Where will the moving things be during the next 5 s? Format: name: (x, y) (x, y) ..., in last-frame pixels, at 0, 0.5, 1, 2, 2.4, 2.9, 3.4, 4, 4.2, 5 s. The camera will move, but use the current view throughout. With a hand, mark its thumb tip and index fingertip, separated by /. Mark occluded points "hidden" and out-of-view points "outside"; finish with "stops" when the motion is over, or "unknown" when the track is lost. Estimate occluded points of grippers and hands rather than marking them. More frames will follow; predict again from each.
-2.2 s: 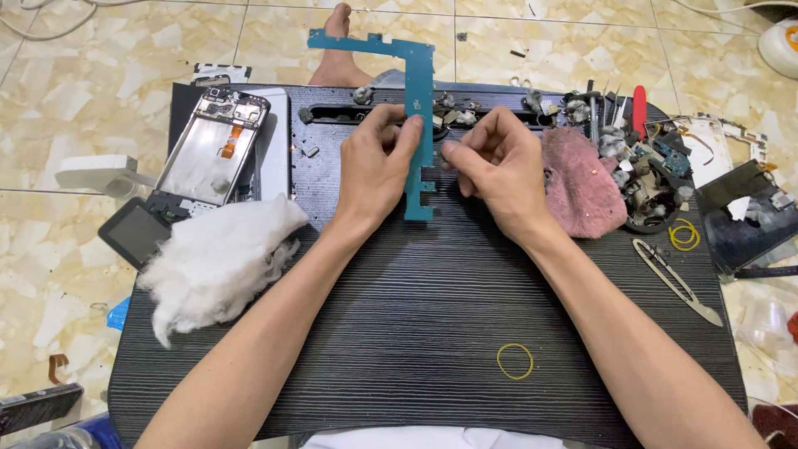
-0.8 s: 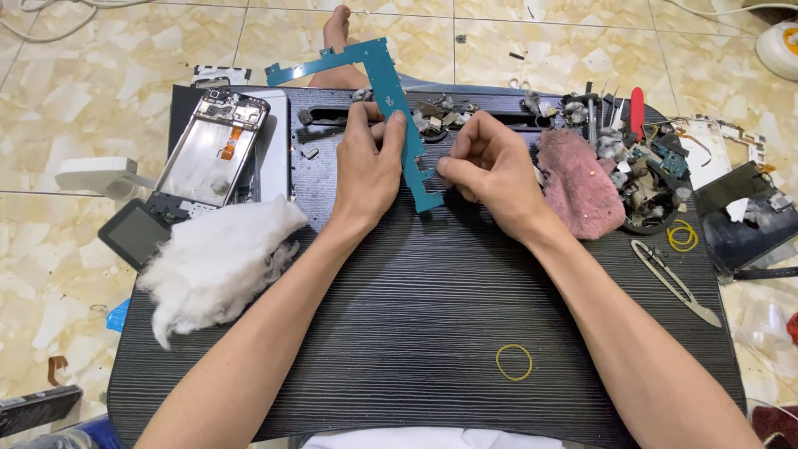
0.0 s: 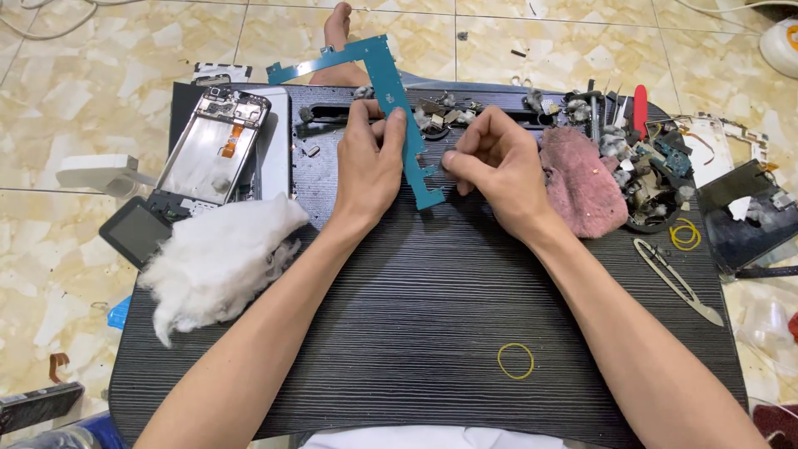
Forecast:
teal L-shaped circuit board: (389, 94) (387, 92) (384, 95) (360, 91) (372, 94) (374, 94) (374, 91) (365, 93) stops
left hand: (396, 107)/(395, 112) (398, 107)/(390, 110) (393, 111)/(388, 113) (395, 113)/(370, 107) stops
right hand: (444, 158)/(465, 148) (434, 170)/(451, 156) (431, 168)/(454, 155) (445, 156)/(445, 138) (442, 167)/(437, 147) (439, 168)/(434, 147) (437, 171)/(434, 151) (439, 161)/(440, 141) stops

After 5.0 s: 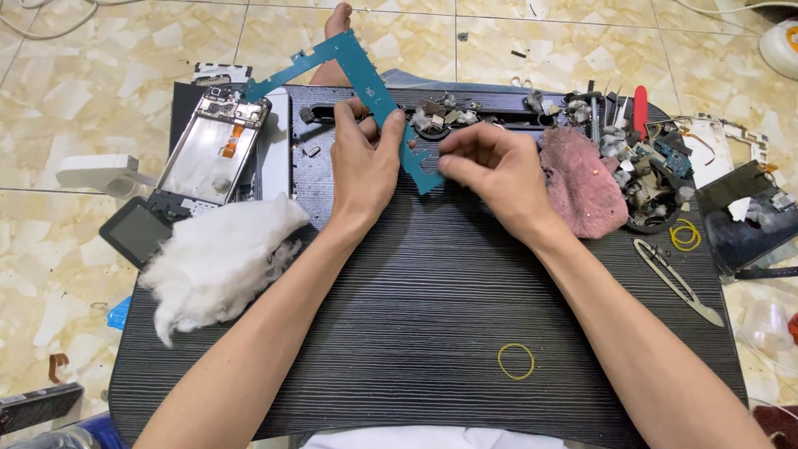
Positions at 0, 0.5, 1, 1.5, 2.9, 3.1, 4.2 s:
teal L-shaped circuit board: (369, 91) (408, 108) (439, 124) (447, 129) (444, 134) (442, 135) (435, 160)
left hand: (397, 113)/(376, 105) (408, 119)/(408, 125) (437, 129)/(431, 152) (446, 136)/(441, 154) (445, 142)/(453, 147) (445, 141)/(450, 145) (445, 139)/(440, 155)
right hand: (439, 164)/(440, 144) (461, 141)/(468, 121) (463, 136)/(468, 122) (467, 131)/(472, 118) (465, 133)/(485, 124) (470, 129)/(495, 121) (464, 135)/(467, 122)

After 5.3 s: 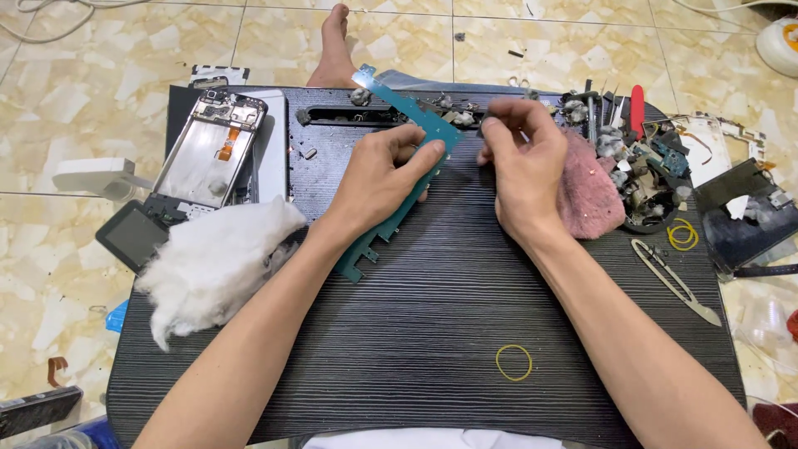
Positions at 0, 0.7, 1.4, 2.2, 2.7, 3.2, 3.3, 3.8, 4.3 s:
teal L-shaped circuit board: (431, 165) (440, 189) (437, 205) (431, 200) (430, 204) (432, 200) stops
curved metal tweezers: hidden hidden hidden (513, 148) (480, 153) (479, 158) (479, 157) (473, 153) (471, 151)
left hand: (438, 146)/(437, 159) (459, 170)/(454, 181) (445, 128)/(448, 138) (419, 145)/(424, 146) (426, 145)/(429, 148) stops
right hand: (487, 122)/(492, 105) (482, 129)/(465, 118) (453, 153)/(451, 150) (509, 139)/(523, 120) (468, 153)/(469, 146) (470, 156)/(463, 143) (470, 156)/(463, 142) (470, 155)/(461, 143) (470, 148)/(461, 142)

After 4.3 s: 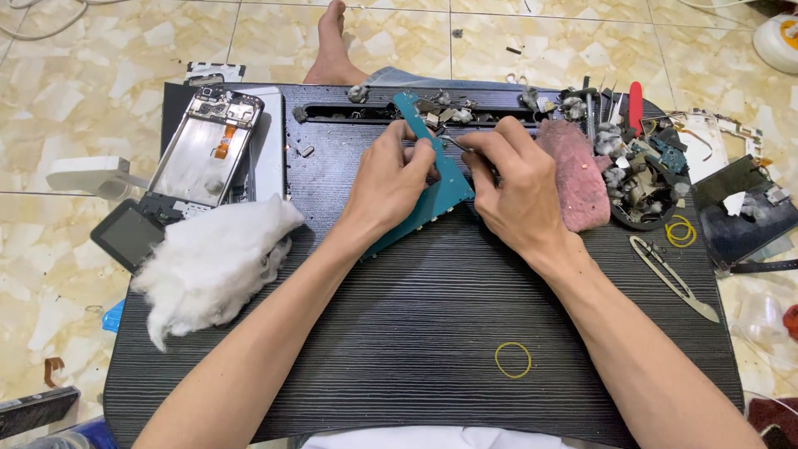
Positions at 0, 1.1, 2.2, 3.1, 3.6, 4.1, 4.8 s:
left hand: (424, 144)/(432, 145) (423, 143)/(423, 142) (446, 142)/(427, 143) (444, 146)/(428, 142) (444, 144)/(425, 142) (446, 145)/(426, 144) (449, 155)/(436, 144)

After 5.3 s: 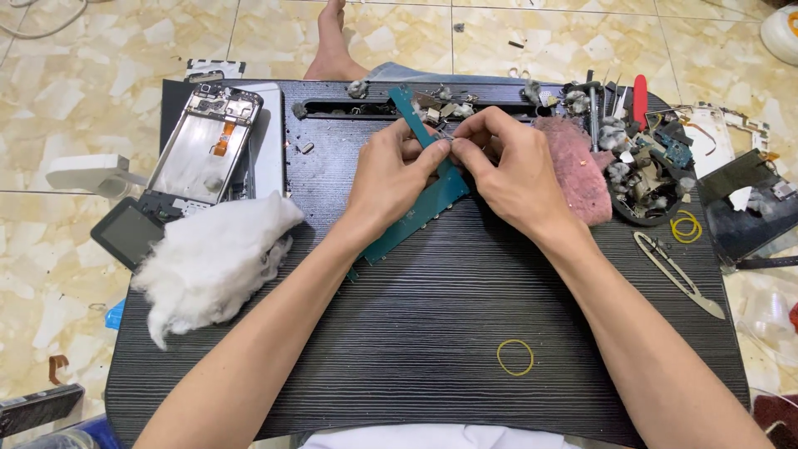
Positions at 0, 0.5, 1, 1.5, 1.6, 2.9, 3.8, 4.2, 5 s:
left hand: (442, 144)/(437, 140) (433, 142)/(423, 148) (441, 143)/(426, 153) (456, 153)/(445, 150) (458, 156)/(444, 151) (460, 168)/(438, 163) (455, 165)/(435, 161) stops
right hand: (457, 142)/(453, 136) (456, 140)/(455, 136) (454, 142)/(455, 136) (462, 148)/(459, 140) (465, 151)/(460, 143) (465, 147)/(461, 142) (452, 155)/(437, 151) (453, 152)/(442, 154) (455, 152)/(444, 152)

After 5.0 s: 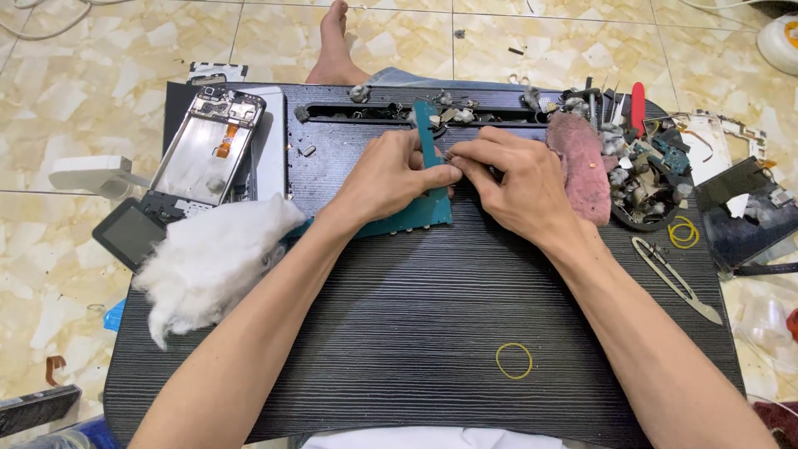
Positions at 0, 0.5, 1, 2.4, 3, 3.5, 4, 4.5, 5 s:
right hand: (457, 157)/(446, 157) (457, 160)/(447, 164) (457, 155)/(452, 163) (456, 154)/(454, 166) (455, 159)/(455, 170) (457, 159)/(457, 170) (458, 150)/(453, 159) (459, 151)/(453, 160) (454, 154)/(449, 166)

